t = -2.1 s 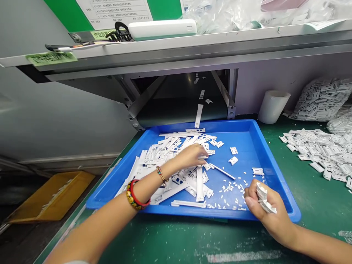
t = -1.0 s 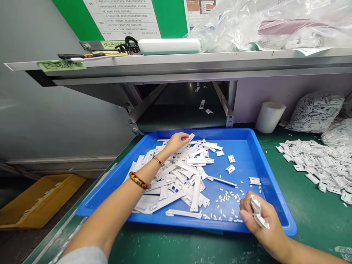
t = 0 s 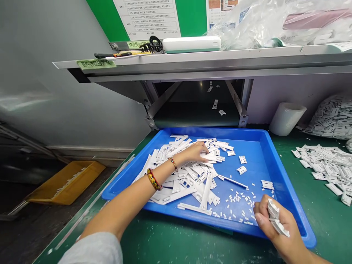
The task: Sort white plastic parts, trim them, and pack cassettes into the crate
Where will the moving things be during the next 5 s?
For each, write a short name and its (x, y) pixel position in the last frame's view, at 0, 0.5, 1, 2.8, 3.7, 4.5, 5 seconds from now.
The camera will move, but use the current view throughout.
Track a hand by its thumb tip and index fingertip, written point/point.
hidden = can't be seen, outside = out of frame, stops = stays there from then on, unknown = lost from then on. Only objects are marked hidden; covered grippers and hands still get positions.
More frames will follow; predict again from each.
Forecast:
small bunch of white plastic strips: (276, 218) (276, 218) (265, 203) (334, 233) stops
left hand: (208, 161)/(208, 154) (197, 141)/(192, 146) (192, 141)/(190, 146) (185, 142)/(184, 140) (191, 144)/(192, 143) (183, 142)/(187, 146) (214, 185)/(200, 185)
right hand: (255, 214)/(266, 227) (255, 212)/(265, 226) (256, 201)/(250, 189) (225, 249)/(228, 242) (257, 181)/(254, 180) unknown

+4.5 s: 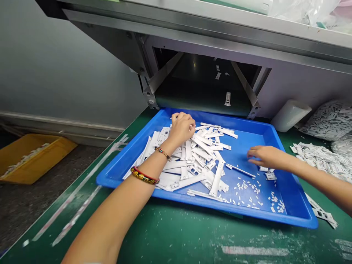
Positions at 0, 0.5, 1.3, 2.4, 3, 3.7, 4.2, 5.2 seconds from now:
large bundle of white plastic strips: hidden (241, 181) (240, 162) (231, 171) (242, 159) (272, 140) (264, 138) (278, 130)
white plastic strip with windows: (228, 99) (228, 99) (228, 99) (228, 99) (228, 99) (237, 135) (243, 128) hidden
left hand: (190, 127)/(194, 131) (224, 173)/(212, 172) (233, 168)/(232, 170) (211, 182)/(215, 182) (216, 163)/(208, 158) (243, 136)/(240, 133) (243, 129)/(241, 131) (243, 131)/(238, 128)

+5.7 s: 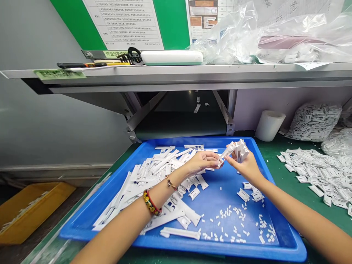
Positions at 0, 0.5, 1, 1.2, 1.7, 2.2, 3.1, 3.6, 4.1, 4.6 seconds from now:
large bundle of white plastic strips: (240, 150) (235, 153) (230, 161) (228, 163) (230, 170) (312, 218) (213, 157) (228, 150) stops
white plastic strip with windows: (227, 153) (227, 160) hidden hidden hidden hidden hidden hidden hidden hidden
left hand: (221, 166)/(222, 162) (225, 164)/(225, 156) (217, 153)/(218, 148) (218, 159)/(222, 152) (214, 162)/(222, 156) (201, 153)/(200, 148) (210, 160)/(205, 157) (204, 169)/(202, 166) (210, 165)/(209, 162) (208, 164)/(208, 161)
right hand: (224, 156)/(230, 156) (224, 156)/(229, 160) (221, 168)/(220, 167) (221, 170)/(224, 168) (224, 178)/(229, 185) (304, 223)/(307, 220) (206, 164)/(210, 163) (220, 148)/(223, 148) (214, 151)/(219, 154) (216, 153)/(218, 155)

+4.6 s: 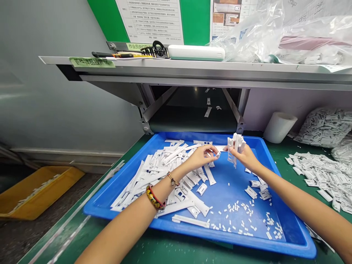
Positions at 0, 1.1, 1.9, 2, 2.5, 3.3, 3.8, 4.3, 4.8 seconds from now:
large bundle of white plastic strips: (237, 147) (229, 151) (237, 152) (236, 150) (236, 146) (238, 145) (232, 149) (244, 146) (233, 150)
white plastic strip: hidden hidden hidden hidden (212, 139) (225, 158) hidden hidden hidden
white plastic strip: hidden hidden hidden hidden hidden hidden hidden (213, 157) (215, 148)
left hand: (218, 159)/(218, 156) (221, 156)/(217, 156) (204, 169)/(205, 166) (205, 168)/(203, 164) (211, 145)/(207, 141) (230, 154)/(226, 161) (224, 153)/(224, 157) (211, 161)/(210, 159) (211, 144)/(210, 147)
right hand: (228, 148)/(228, 151) (218, 156)/(225, 148) (225, 150)/(231, 151) (225, 150)/(231, 150) (226, 146)/(230, 148) (228, 150)/(231, 146) (219, 155)/(227, 143) (234, 144)/(239, 142) (221, 157)/(226, 146)

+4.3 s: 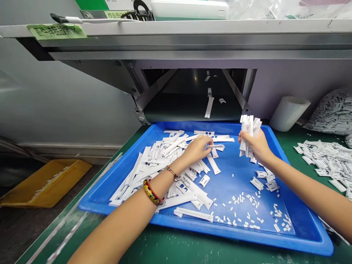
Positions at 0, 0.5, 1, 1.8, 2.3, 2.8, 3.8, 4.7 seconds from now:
large bundle of white plastic strips: (250, 134) (238, 139) (244, 133) (264, 123) (276, 124) outside outside outside
white plastic strip: (216, 147) (218, 137) (231, 143) hidden hidden hidden hidden hidden
left hand: (213, 151)/(212, 149) (213, 133)/(212, 136) (229, 145)/(230, 169) (224, 165)/(221, 160) (250, 153)/(247, 150) outside/(296, 252) outside outside/(211, 256)
right hand: (239, 132)/(244, 129) (224, 146)/(230, 135) (231, 134)/(238, 132) (256, 117)/(263, 115) (267, 119)/(274, 116) unknown

